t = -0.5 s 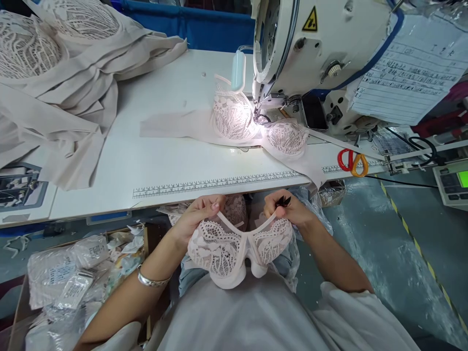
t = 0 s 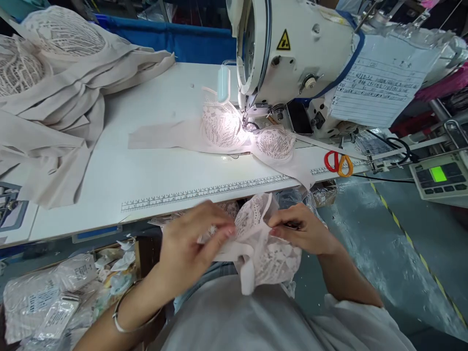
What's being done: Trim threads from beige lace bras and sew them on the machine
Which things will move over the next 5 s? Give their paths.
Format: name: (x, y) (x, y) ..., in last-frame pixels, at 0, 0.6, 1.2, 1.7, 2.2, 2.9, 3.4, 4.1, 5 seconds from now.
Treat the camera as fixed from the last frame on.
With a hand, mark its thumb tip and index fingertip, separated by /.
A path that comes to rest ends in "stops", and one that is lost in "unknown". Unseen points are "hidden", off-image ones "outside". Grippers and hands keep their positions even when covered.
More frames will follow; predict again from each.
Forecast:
thread snips: (294, 225) (271, 229) (296, 222) (297, 211) (290, 208) (279, 219) (286, 219) (289, 216) (288, 206)
beige lace bra: (252, 242) (242, 229) (234, 231) (237, 229) (233, 227) (245, 235) (253, 233) (255, 232) (257, 229)
left hand: (235, 222)/(238, 222) (242, 225)/(240, 226) (217, 216)/(214, 210) (215, 213)/(210, 213) (210, 209)/(207, 208) (251, 249)/(253, 225) (253, 218)/(246, 230) (252, 219)/(247, 233) (252, 216)/(244, 225)
right hand: (268, 230)/(275, 239) (268, 212)/(258, 213) (276, 223)/(273, 226) (278, 210)/(280, 217) (272, 203)/(276, 205) (260, 223)/(266, 227) (264, 230)/(268, 221) (269, 215)/(280, 215) (267, 212)/(268, 214)

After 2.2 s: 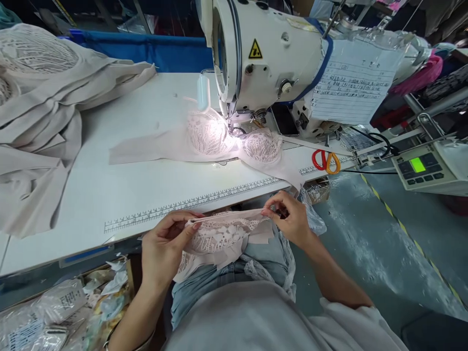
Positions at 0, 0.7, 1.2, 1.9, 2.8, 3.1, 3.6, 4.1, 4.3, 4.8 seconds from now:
thread snips: (280, 212) (268, 225) (276, 223) (278, 221) (276, 211) (269, 218) hidden hidden hidden (322, 260)
beige lace bra: (223, 237) (234, 245) (242, 242) (244, 242) (246, 238) (246, 243) (245, 239) (244, 241) (243, 238) (288, 270)
left hand: (198, 221)/(196, 220) (242, 259)/(243, 233) (242, 227)/(237, 240) (241, 227)/(237, 243) (241, 224)/(233, 235) (251, 221)/(248, 234) (251, 221)/(252, 227) (249, 224)/(252, 230) (246, 218)/(247, 224) (242, 219)/(253, 206)
right hand: (262, 208)/(266, 209) (250, 230)/(256, 234) (255, 238)/(258, 228) (258, 222)/(269, 220) (256, 219)/(257, 220) (250, 222)/(251, 224) (256, 213)/(251, 222) (246, 220)/(255, 218) (260, 215)/(261, 216) (308, 297)/(292, 270)

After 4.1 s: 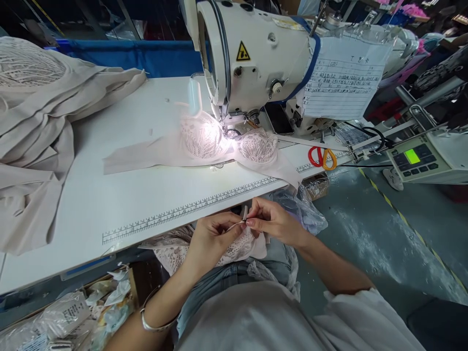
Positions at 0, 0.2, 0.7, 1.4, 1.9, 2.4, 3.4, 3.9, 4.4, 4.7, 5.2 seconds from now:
thread snips: hidden hidden (322, 259) (246, 226) (260, 216) (253, 137) (246, 149) (244, 150) (242, 142) (240, 142) (241, 149)
beige lace bra: (244, 244) (242, 240) (289, 271) (207, 245) (202, 226) stops
left hand: (248, 226)/(251, 232) (244, 220)/(246, 226) (240, 222)/(251, 208) (194, 241)/(196, 245) (231, 195)/(242, 181) (215, 159)/(219, 166) (209, 153)/(223, 149) (203, 146)/(222, 145) (203, 142)/(221, 143) (230, 157)/(219, 156) (229, 161)/(227, 147)
right hand: (244, 223)/(254, 220) (258, 217)/(259, 217) (308, 298)/(293, 270) (250, 221)/(248, 225) (243, 202)/(248, 206) (249, 135)/(249, 135) (252, 143)/(231, 143) (250, 147)/(231, 143) (238, 144)/(238, 146) (238, 146)/(238, 143) (249, 146)/(230, 144)

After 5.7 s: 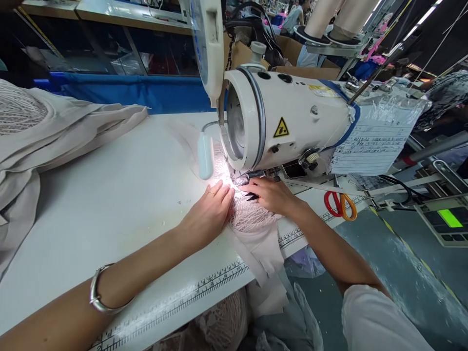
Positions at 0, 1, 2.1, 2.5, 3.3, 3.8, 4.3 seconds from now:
beige lace bra: (233, 192) (233, 194) (218, 194) (218, 193) (219, 189) stops
left hand: (231, 206)/(236, 193) (240, 212)/(243, 208) (227, 199)/(235, 199) (227, 201)/(237, 200) (231, 205)/(237, 202) (232, 210)/(244, 208) (229, 204)/(241, 200)
right hand: (258, 193)/(240, 191) (259, 195)/(241, 193) (251, 195)/(239, 198) (250, 196)/(237, 198) (253, 194)/(240, 201) (250, 195)/(240, 199) (258, 193)/(244, 201)

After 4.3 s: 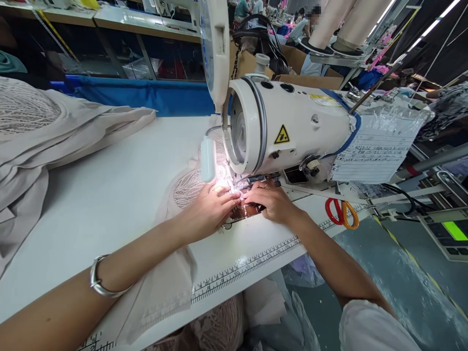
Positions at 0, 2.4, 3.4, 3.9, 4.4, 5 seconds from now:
thread snips: (255, 208) (249, 298) (248, 241) (234, 261) (229, 252) (198, 295)
beige lace bra: (218, 190) (186, 165) stops
beige lace bra: (26, 127) (188, 270) (214, 245) (214, 257) (212, 251) (201, 275)
right hand: (258, 198)/(244, 205) (229, 330)/outside (229, 238)/(237, 251) (208, 274)/(236, 274) (216, 247)/(231, 260) (199, 302)/(209, 308)

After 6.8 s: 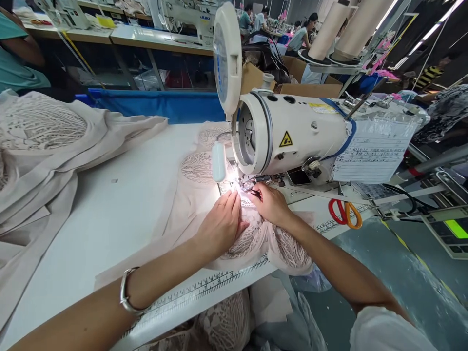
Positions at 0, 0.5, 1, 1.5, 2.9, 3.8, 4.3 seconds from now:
thread snips: (255, 194) (257, 201) (250, 212) (247, 213) (247, 203) (266, 215) (257, 209)
beige lace bra: (260, 237) (260, 240) (261, 243) (258, 243) (254, 238) (250, 229) (248, 226)
left hand: (247, 219)/(243, 198) (247, 222)/(247, 201) (247, 221)/(245, 208) (247, 222)/(246, 198) (224, 210)/(244, 214) (243, 219)/(243, 212) (245, 220)/(244, 210)
right hand: (250, 195)/(251, 193) (253, 198)/(252, 201) (253, 205)/(244, 195) (254, 206)/(243, 194) (254, 199)/(245, 200) (264, 213)/(258, 205) (263, 208)/(246, 195)

